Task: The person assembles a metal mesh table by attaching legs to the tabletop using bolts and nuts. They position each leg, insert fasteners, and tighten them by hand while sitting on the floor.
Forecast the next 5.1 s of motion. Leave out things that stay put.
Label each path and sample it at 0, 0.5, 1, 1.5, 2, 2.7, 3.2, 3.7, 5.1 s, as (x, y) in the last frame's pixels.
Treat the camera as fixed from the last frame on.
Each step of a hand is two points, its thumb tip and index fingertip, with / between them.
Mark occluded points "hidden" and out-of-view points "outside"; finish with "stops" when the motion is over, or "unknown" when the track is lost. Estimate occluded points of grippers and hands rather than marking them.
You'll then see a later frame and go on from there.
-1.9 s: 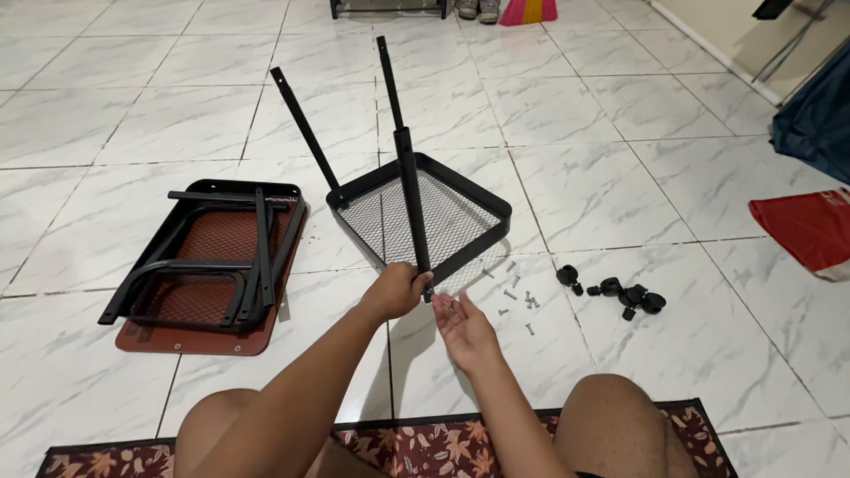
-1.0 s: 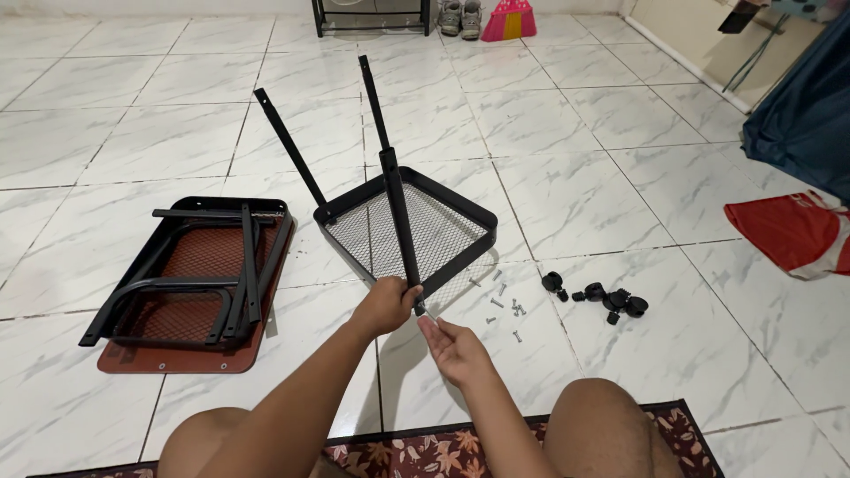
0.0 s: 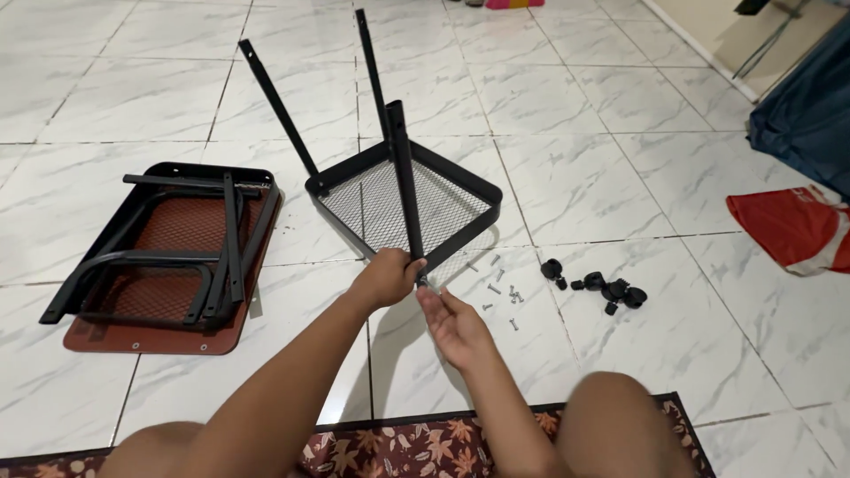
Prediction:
black metal leg tube: (408, 190) (407, 197) (405, 200) (407, 204) (405, 212) (406, 207) (406, 206) (410, 214) (411, 220)
right hand: (447, 293)/(433, 294) (442, 295)/(431, 296) (439, 290)/(437, 288) (425, 303)/(423, 310) (441, 300)/(440, 298) (428, 307)/(430, 309) (440, 298)/(443, 287) (443, 299)/(435, 305) (448, 301)/(444, 293)

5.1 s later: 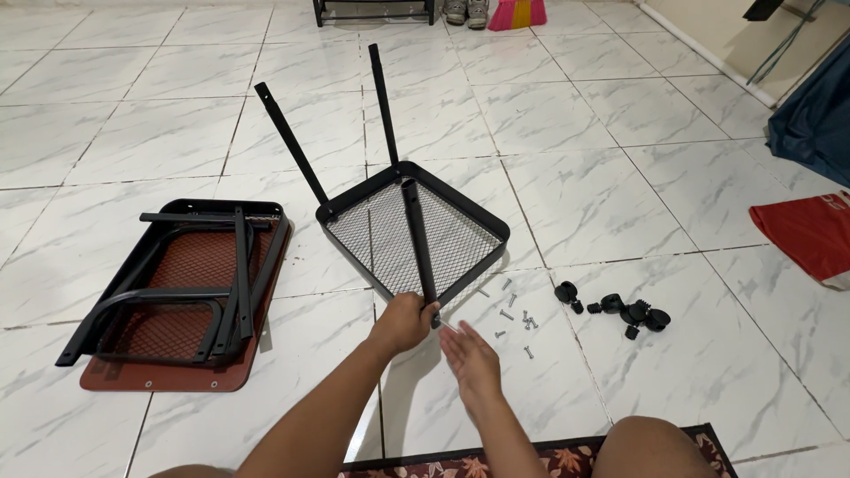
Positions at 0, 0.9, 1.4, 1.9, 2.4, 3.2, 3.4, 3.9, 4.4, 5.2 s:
black metal leg tube: (421, 251) (416, 254) (413, 256) (415, 253) (419, 274) (428, 260) (462, 259) (443, 271) (421, 310) (424, 234)
silver Allen key: (448, 329) (447, 337) (443, 326) (445, 335) (464, 344) (466, 342) (467, 341) (469, 340) (469, 340) hidden
left hand: (435, 304)/(424, 319) (433, 309)/(423, 320) (431, 304)/(416, 319) (429, 305)/(416, 322) (427, 318)/(418, 331) (430, 325)/(431, 319) (423, 321)/(425, 321) (424, 292)/(425, 297) (469, 321)/(462, 321) (432, 295)/(432, 302)
right hand: (462, 333)/(457, 324) (454, 341)/(452, 338) (452, 336)/(458, 324) (446, 342)/(451, 337) (466, 348)/(479, 345) (428, 325)/(437, 313) (427, 326)/(446, 295) (426, 332)/(434, 322) (419, 353)/(426, 336) (431, 310)/(439, 286)

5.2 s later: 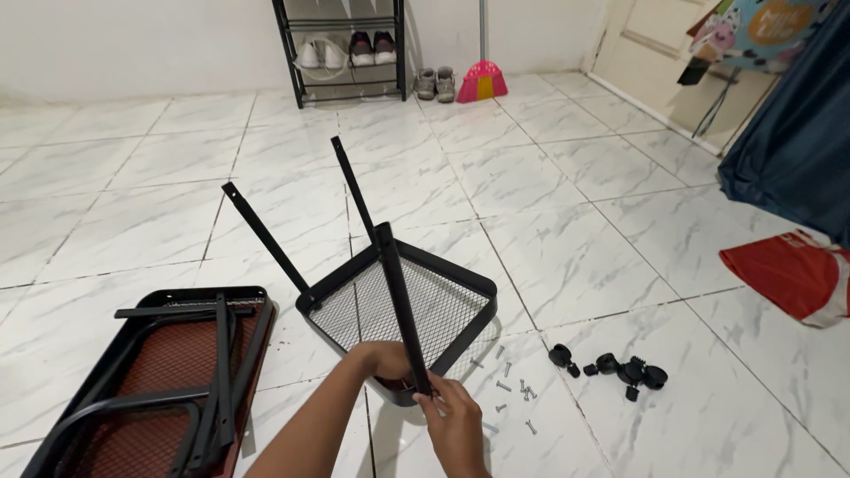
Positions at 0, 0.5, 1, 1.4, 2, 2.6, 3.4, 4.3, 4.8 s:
black metal leg tube: (405, 312) (427, 319) (427, 359) (427, 381) (427, 385) (425, 389) (432, 385) (437, 394) (429, 402)
left hand: (420, 374)/(420, 382) (418, 385)/(420, 387) (423, 408)/(421, 404) (430, 405)/(418, 406) (434, 408)/(428, 408) (424, 417)/(415, 407) (417, 420)/(420, 414) (424, 415)/(418, 416) (425, 415)/(413, 410)
right hand: (418, 396)/(425, 368) (420, 400)/(428, 377) (419, 418)/(433, 392) (422, 422)/(440, 388) (422, 427)/(432, 400) (421, 430)/(430, 410) (422, 429)/(432, 411) (422, 437)/(437, 417) (420, 435)/(434, 419)

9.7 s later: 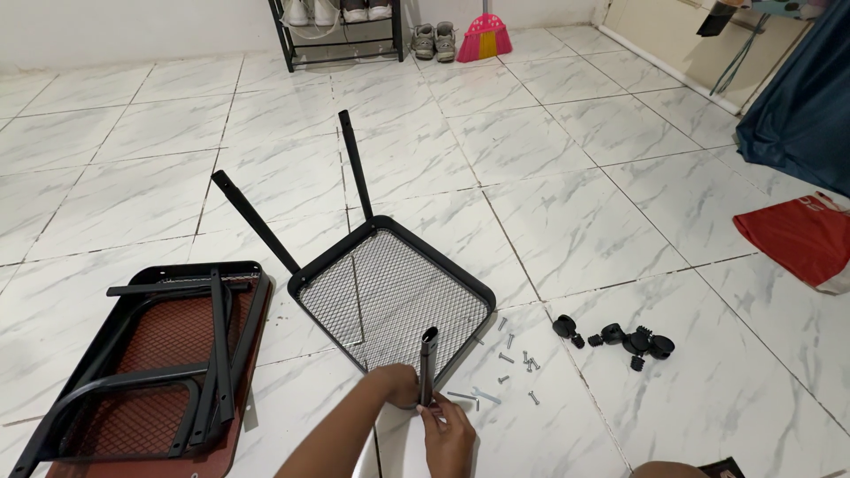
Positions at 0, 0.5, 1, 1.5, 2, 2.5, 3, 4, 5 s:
black mesh tray with two attached legs: (392, 301) (393, 303) (393, 300) (388, 310) (389, 301) (392, 314) (389, 317) (382, 317) (382, 317)
black metal leg tube: (428, 368) (430, 367) (431, 363) (430, 367) (447, 334) (436, 353) (449, 334) (546, 279) (497, 250)
left hand: (422, 401)/(408, 395) (422, 383)/(413, 392) (421, 399)/(410, 395) (422, 379)/(414, 381) (424, 363)/(416, 369) (423, 383)/(418, 383) (425, 394)/(418, 399) (492, 379)/(480, 354) (459, 362)/(467, 349)
right hand: (421, 408)/(434, 391) (423, 407)/(435, 390) (424, 406)/(433, 393) (415, 388)/(429, 378) (430, 396)/(437, 376) (433, 424)/(436, 408) (442, 424)/(453, 416) (521, 350)/(531, 347) (470, 332)/(477, 324)

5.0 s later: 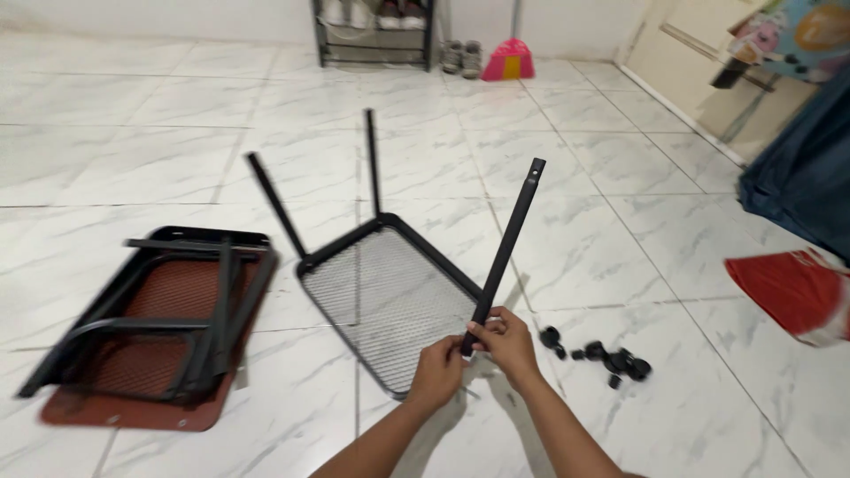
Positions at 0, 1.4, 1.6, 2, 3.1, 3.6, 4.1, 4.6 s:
black mesh tray with two attached legs: (388, 303) (393, 312) (397, 314) (399, 313) (397, 313) (399, 309) (372, 281) (357, 317)
black metal leg tube: (503, 256) (176, 321) (185, 321) (197, 321) (202, 327) stops
left hand: (458, 350)/(466, 340) (166, 379)/(159, 382) (163, 385)/(164, 391) (171, 388)/(160, 397) (360, 460)/(353, 360) (356, 455)/(348, 361) (231, 280)/(248, 298) (244, 297)/(242, 300)
right hand: (471, 325)/(478, 320) (369, 417)/(386, 396) (374, 415)/(390, 396) (381, 410)/(393, 396) (383, 403)/(385, 381) (397, 400)/(392, 383) (453, 338)/(441, 320) (471, 312)/(458, 298)

